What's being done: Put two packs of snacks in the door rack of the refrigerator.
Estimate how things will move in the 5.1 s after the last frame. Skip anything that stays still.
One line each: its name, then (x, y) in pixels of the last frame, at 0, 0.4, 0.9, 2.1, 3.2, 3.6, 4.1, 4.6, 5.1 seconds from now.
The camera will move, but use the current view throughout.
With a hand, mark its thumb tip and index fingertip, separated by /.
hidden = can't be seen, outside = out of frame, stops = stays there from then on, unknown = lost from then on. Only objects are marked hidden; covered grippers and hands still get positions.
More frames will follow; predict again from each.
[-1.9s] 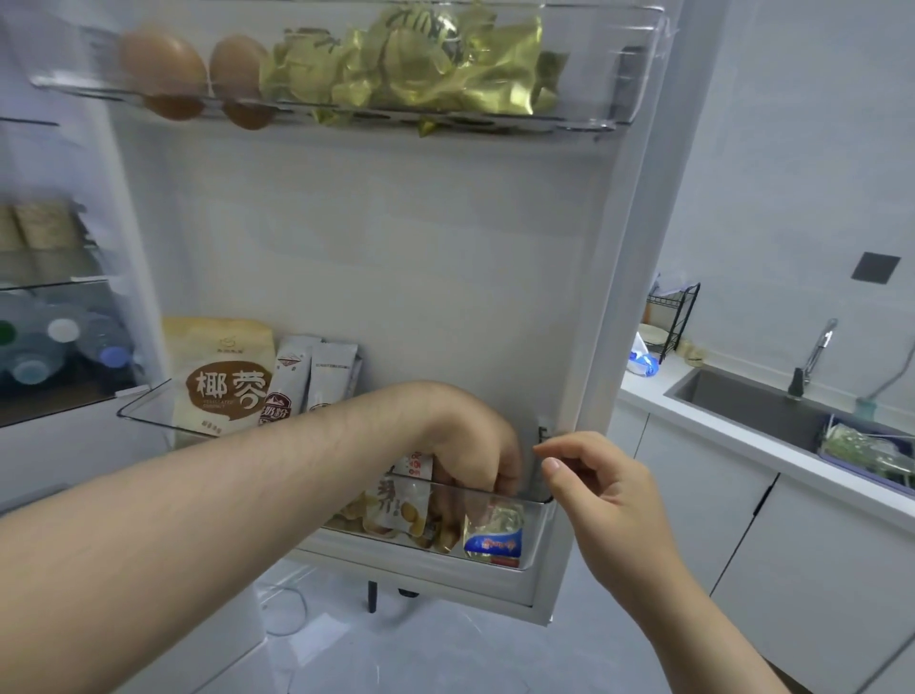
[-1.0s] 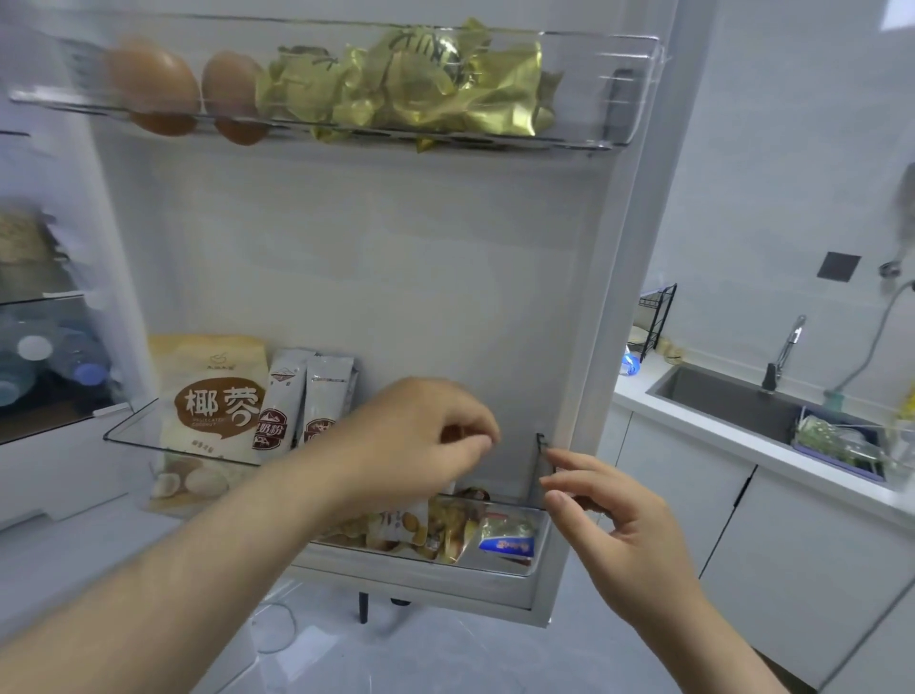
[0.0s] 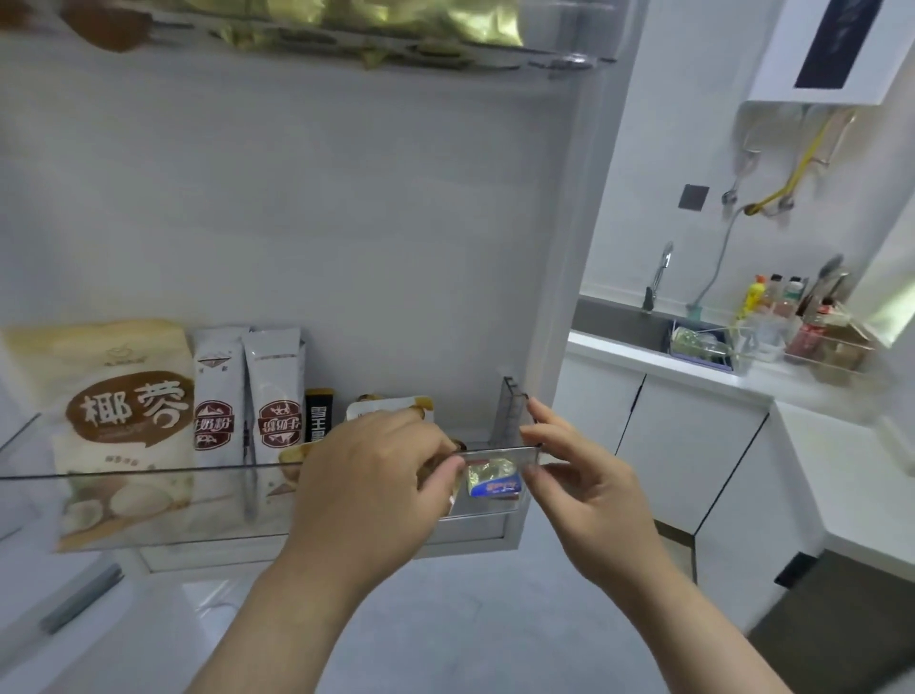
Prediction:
left hand: (455, 458)/(444, 473) (461, 468)/(462, 464) (846, 561)/(847, 537) outside unknown
right hand: (522, 469)/(508, 438) (590, 518)/(567, 452) outside outside unknown

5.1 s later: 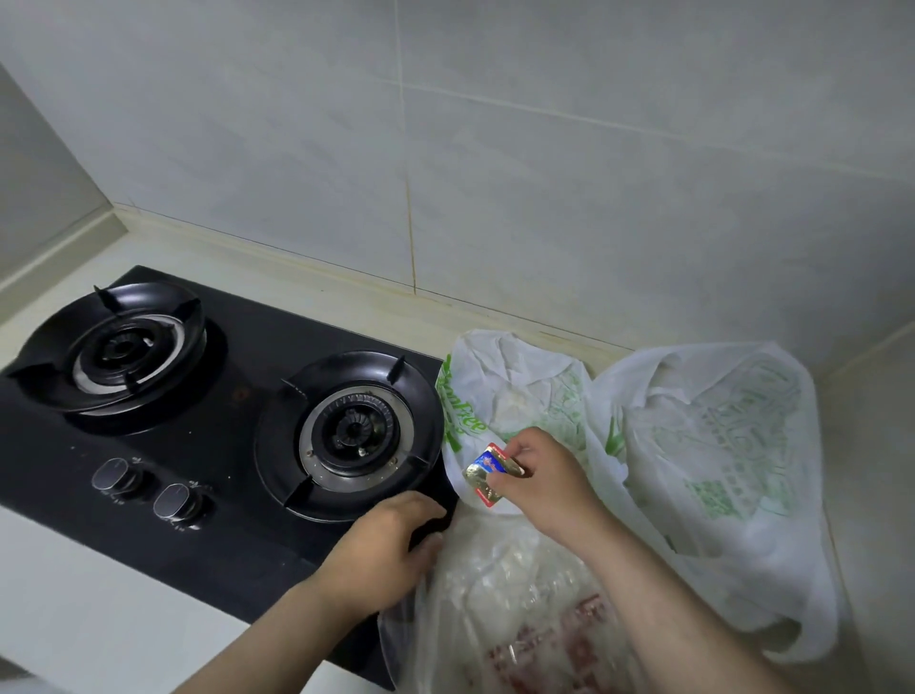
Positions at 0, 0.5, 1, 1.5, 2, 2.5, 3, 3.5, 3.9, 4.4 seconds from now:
small blue and gold snack pack: (492, 472) (388, 480) outside outside hidden hidden hidden hidden hidden hidden
left hand: (442, 530)/(450, 502) (371, 484)/(374, 445) outside outside unknown
right hand: (493, 477)/(506, 462) (401, 476)/(385, 455) (15, 534)/outside outside unknown

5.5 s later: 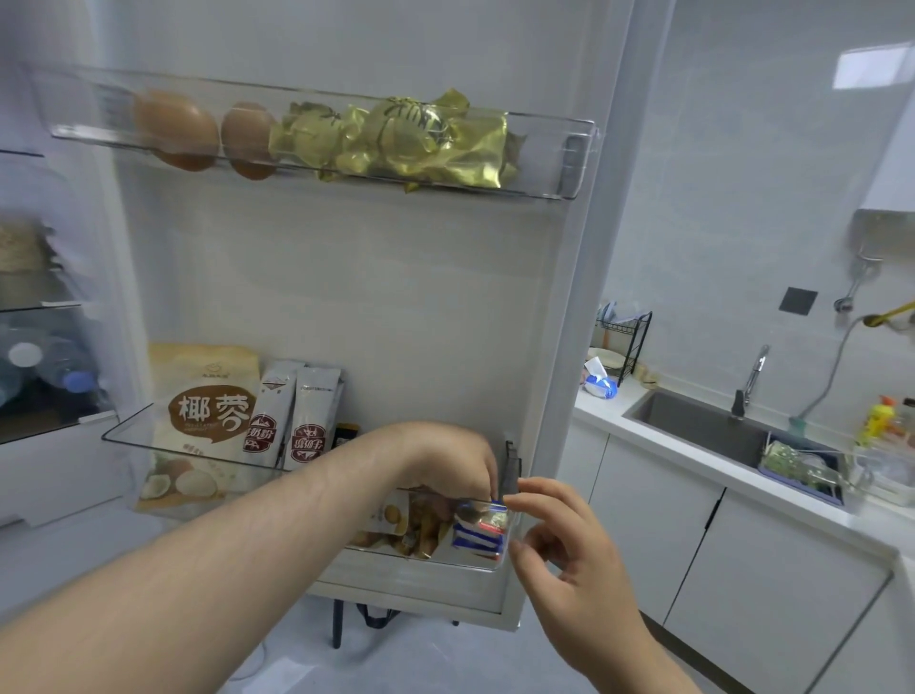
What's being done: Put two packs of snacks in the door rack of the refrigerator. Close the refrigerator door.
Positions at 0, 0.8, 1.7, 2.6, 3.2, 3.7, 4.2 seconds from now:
white refrigerator door: (350, 265) (350, 265) (350, 265) (350, 265) (385, 294) (338, 289) (186, 317)
left hand: (480, 509)/(493, 514) (476, 490)/(499, 509) (470, 428)/(479, 402) (503, 443)/(469, 343) (547, 494)/(506, 383) (652, 485)/(613, 325) (722, 373)/(762, 16)
right hand: (510, 542)/(495, 515) (512, 538)/(498, 510) (535, 501)/(516, 462) (568, 421)/(585, 346) (571, 352)/(589, 290) (586, 409)/(567, 322) (541, 582)/(502, 362)

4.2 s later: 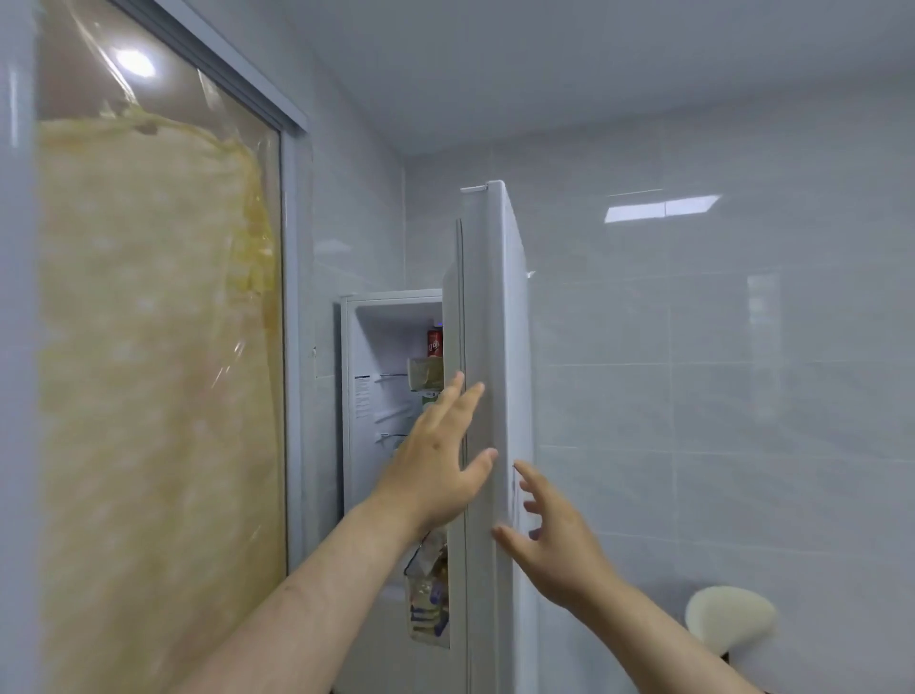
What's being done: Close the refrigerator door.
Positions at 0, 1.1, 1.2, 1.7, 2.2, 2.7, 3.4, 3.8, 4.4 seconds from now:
white refrigerator door: (486, 436) (437, 439) (435, 433) (432, 419) (437, 413) (441, 412) (451, 410) (456, 411) (460, 412)
left hand: (495, 447)/(482, 376) (340, 423)/(332, 367) (329, 414)/(320, 361) (333, 416)/(310, 368) (336, 415)/(304, 371) (337, 416)/(318, 370) (347, 417)/(335, 379) (353, 412)/(339, 378) (359, 419)/(341, 382)
right hand: (491, 525)/(514, 454) (422, 453)/(426, 408) (412, 447)/(414, 402) (390, 426)/(395, 387) (399, 438)/(402, 394) (410, 431)/(416, 387) (426, 418)/(429, 384) stops

